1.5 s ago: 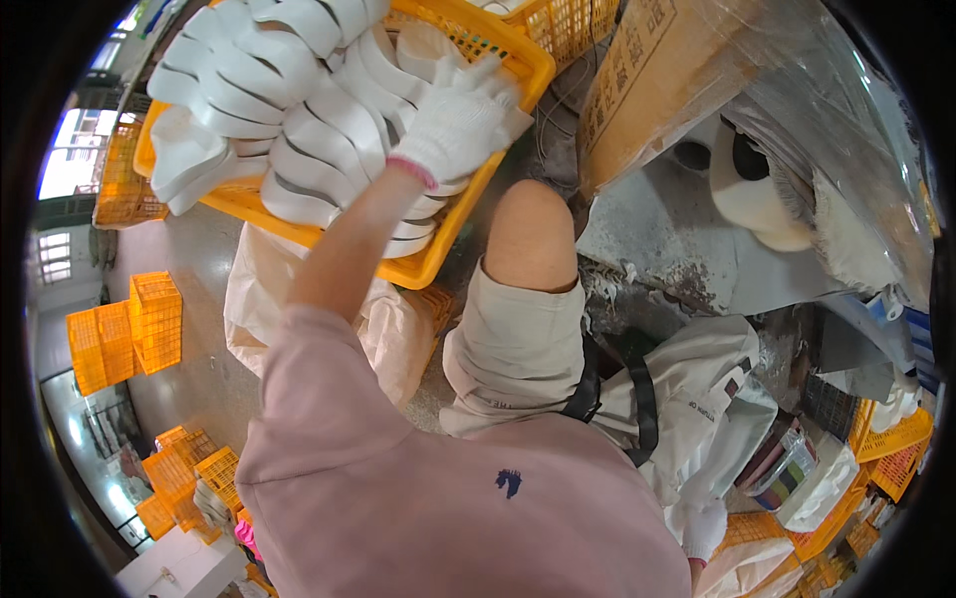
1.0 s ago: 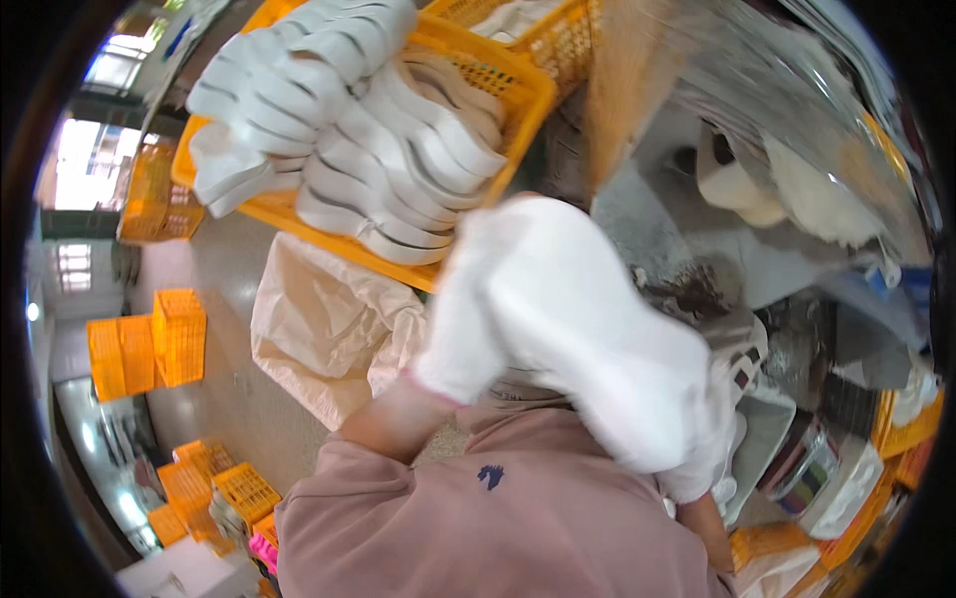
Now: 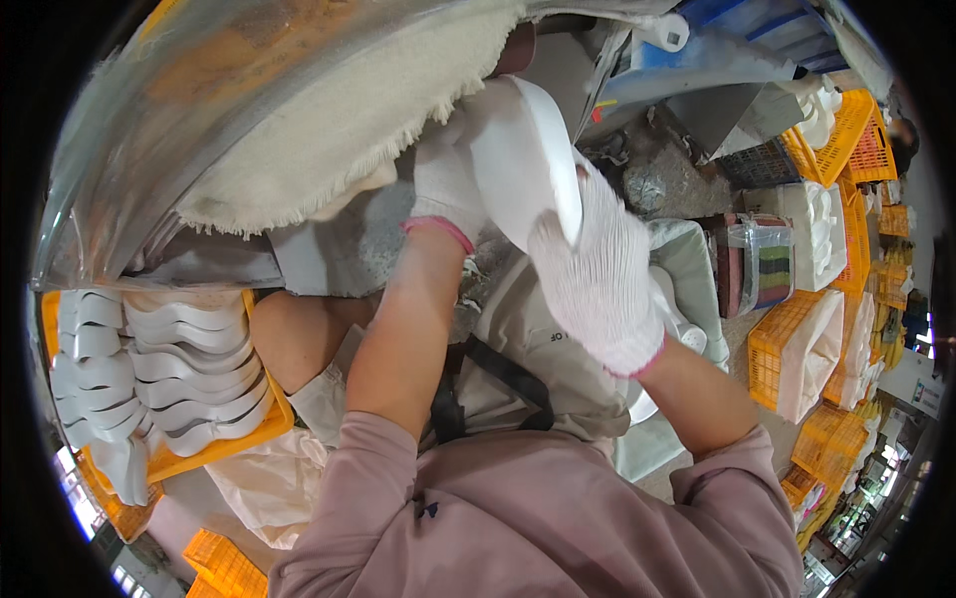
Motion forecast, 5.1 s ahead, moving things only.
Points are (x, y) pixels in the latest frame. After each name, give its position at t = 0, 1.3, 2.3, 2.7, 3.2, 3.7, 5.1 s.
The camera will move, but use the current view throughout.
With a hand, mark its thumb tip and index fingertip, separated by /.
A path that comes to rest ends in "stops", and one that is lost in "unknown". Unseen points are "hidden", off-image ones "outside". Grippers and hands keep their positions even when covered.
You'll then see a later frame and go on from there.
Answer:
white foam shoe sole: (523, 161) (438, 193) (488, 234) (432, 231) (456, 286) (438, 269) (451, 262)
left hand: (458, 116)/(482, 98) (422, 205)/(412, 207) (432, 198)/(483, 201) (370, 168)/(429, 153) (400, 177)/(443, 177) (379, 165)/(431, 153) (395, 177)/(443, 178)
right hand: (541, 228)/(552, 164) (481, 119)/(507, 106) (535, 320)/(497, 278) (432, 283)/(428, 242) (415, 334)/(411, 255) (395, 290)/(402, 250) (453, 353)/(458, 300)

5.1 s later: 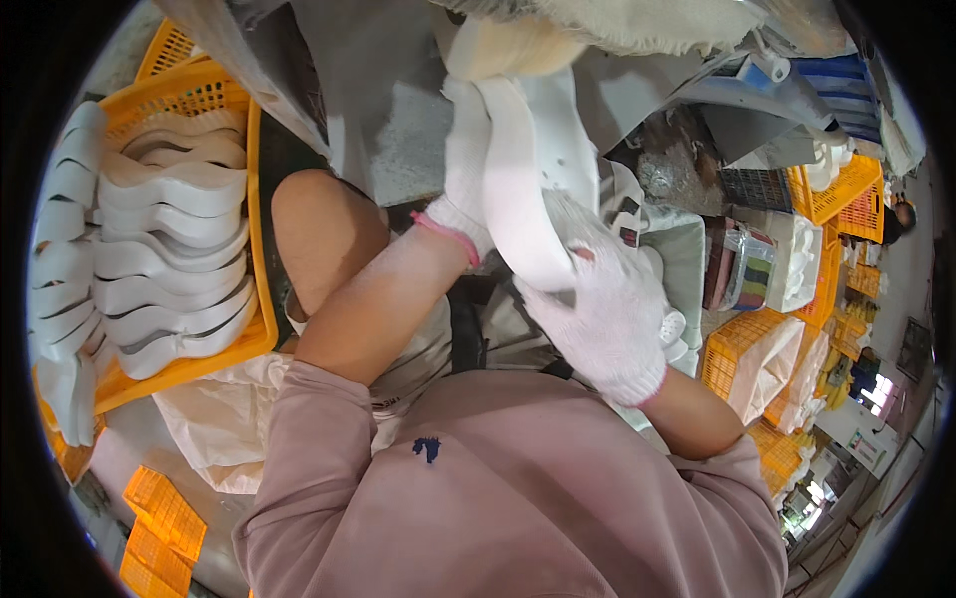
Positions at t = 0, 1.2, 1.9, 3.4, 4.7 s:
white foam shoe sole: (535, 179) (519, 169) (574, 201) hidden hidden
white foam shoe sole: (172, 185) (172, 185) (172, 185) (332, 317) (641, 201)
white foam shoe sole: hidden hidden hidden (112, 159) (238, 220)
left hand: (484, 84)/(531, 102) (485, 79)/(502, 75) (471, 109)/(489, 94) unknown
right hand: (526, 271)/(548, 216) (483, 196)/(491, 171) (658, 232)/(649, 196) (389, 443)/(333, 361) (681, 295)/(722, 251)

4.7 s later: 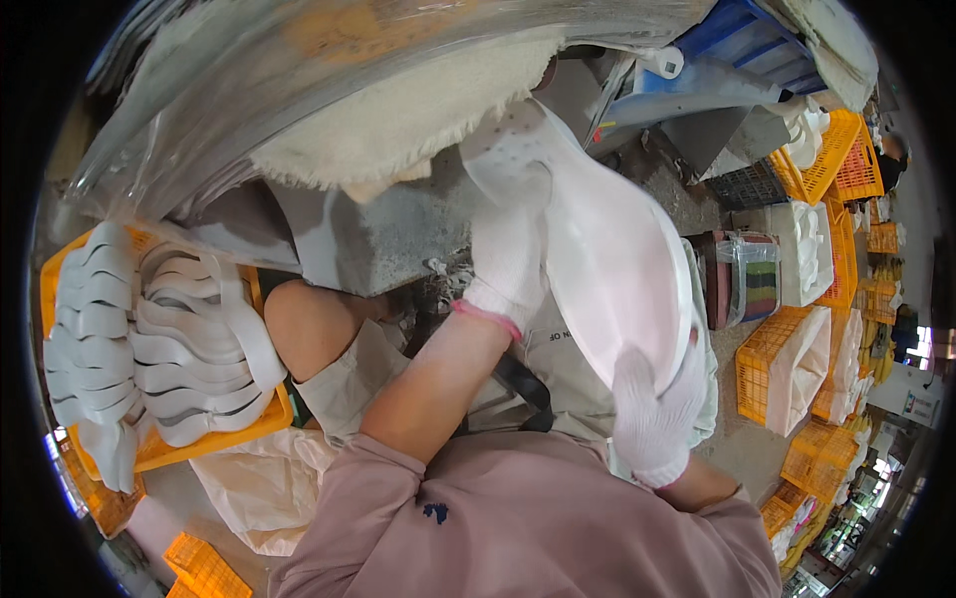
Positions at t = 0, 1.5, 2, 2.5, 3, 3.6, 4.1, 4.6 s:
white foam shoe sole: (590, 247) (455, 140) (539, 215) (461, 232) (437, 186) (467, 246) (460, 209) (451, 195)
left hand: (539, 175)/(539, 167) (427, 178)/(413, 175) (502, 161)/(501, 144) (418, 176)/(437, 167) (433, 176)/(452, 171) (395, 166)/(447, 153) (410, 165)/(434, 158) (379, 176)/(414, 149)
right hand: (616, 337)/(656, 280) (499, 145)/(515, 130) (516, 248)/(520, 164) (458, 283)/(442, 242) (411, 244)/(419, 211) (434, 296)/(412, 250) (428, 268)/(444, 217) (419, 227)/(437, 189)

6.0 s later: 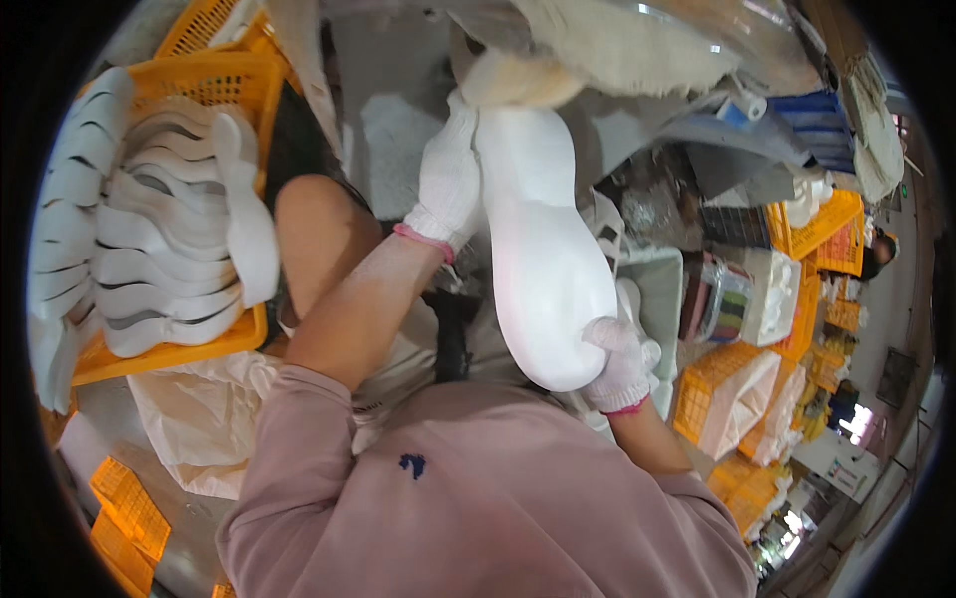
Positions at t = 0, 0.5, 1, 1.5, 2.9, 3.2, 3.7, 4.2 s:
white foam shoe sole: (541, 239) (633, 347) hidden hidden hidden hidden hidden hidden
white foam shoe sole: (246, 206) (231, 215) (341, 328) (625, 235) (595, 106) (508, 151) (602, 147) (509, 143)
left hand: (458, 100)/(495, 104) (278, 279)/(250, 251) (206, 345)/(235, 276) (587, 158)/(582, 151) (578, 100)/(565, 97) (495, 137)/(476, 132) (571, 107)/(572, 117) (508, 114)/(506, 110)
right hand: (591, 318)/(575, 280) (629, 364)/(642, 351) (517, 374)/(544, 289) (625, 341)/(662, 302) (630, 144)/(656, 125) (585, 98)/(594, 95) (593, 235)/(611, 164) (515, 204)/(518, 166)

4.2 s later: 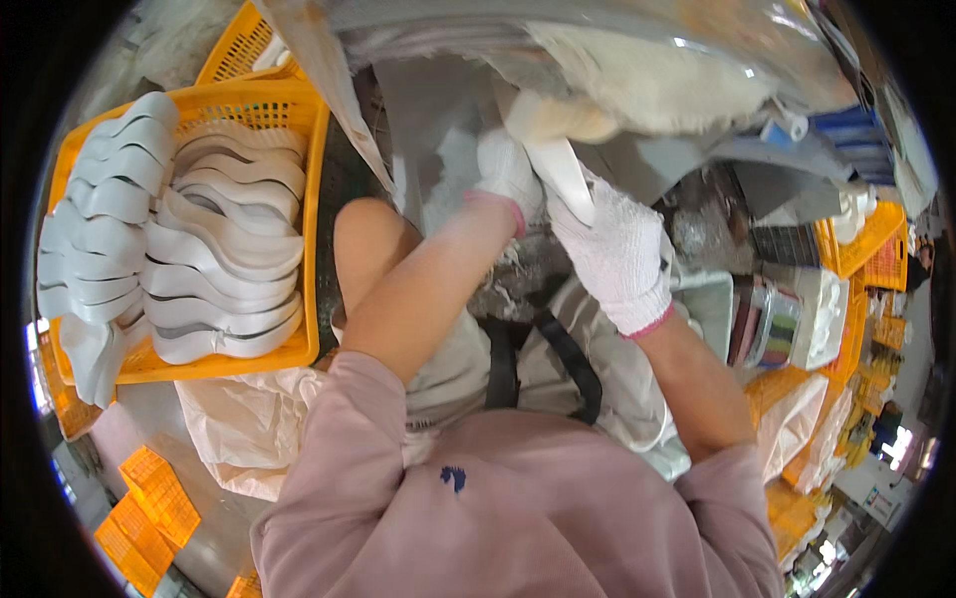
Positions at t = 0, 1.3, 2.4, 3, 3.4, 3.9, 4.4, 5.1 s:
white foam shoe sole: (557, 172) (572, 259) (552, 173) (577, 264) (575, 242) (579, 252) (577, 213) hidden
left hand: (555, 141)/(553, 137) (501, 147)/(569, 163) (518, 123)/(555, 129) (527, 135)/(560, 139) (510, 130)/(536, 131) (534, 131)/(549, 122) (538, 141)/(540, 135) (257, 221)/(261, 209)
right hand: (564, 235)/(567, 197) (544, 277)/(559, 224) (538, 216)/(575, 172) (539, 218)/(535, 184) (563, 289)/(563, 237) (599, 296)/(621, 272) (584, 256)/(592, 208) (655, 327)/(666, 293)

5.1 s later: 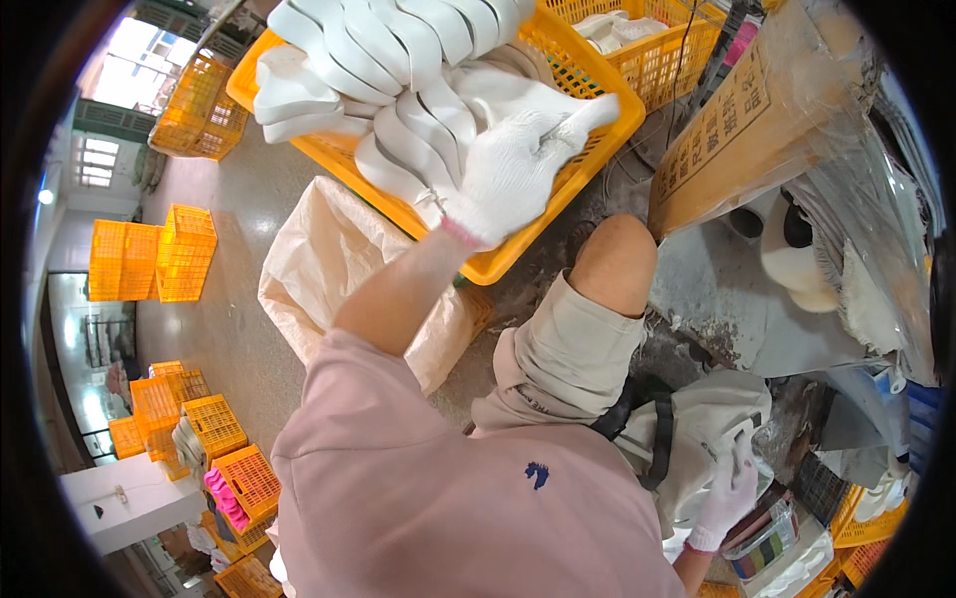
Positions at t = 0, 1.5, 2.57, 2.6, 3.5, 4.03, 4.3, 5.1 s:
white foam shoe sole: (530, 105) (759, 319) (785, 300) (778, 301) (732, 334) (751, 311) (761, 288) (746, 344)
left hand: (584, 161)/(586, 155) (742, 306)/(730, 268) (740, 280)/(725, 251) (735, 280)/(722, 249) (752, 248)/(770, 290) (754, 300)/(755, 292) (764, 278)/(767, 273) (741, 245)/(764, 275)
right hand: (722, 462)/(743, 444) (826, 331)/(817, 327) (820, 333)/(829, 333) (818, 331)/(825, 330) (720, 379)/(741, 337) (754, 325)/(767, 317) (763, 301)/(765, 307) (710, 380)/(717, 353)

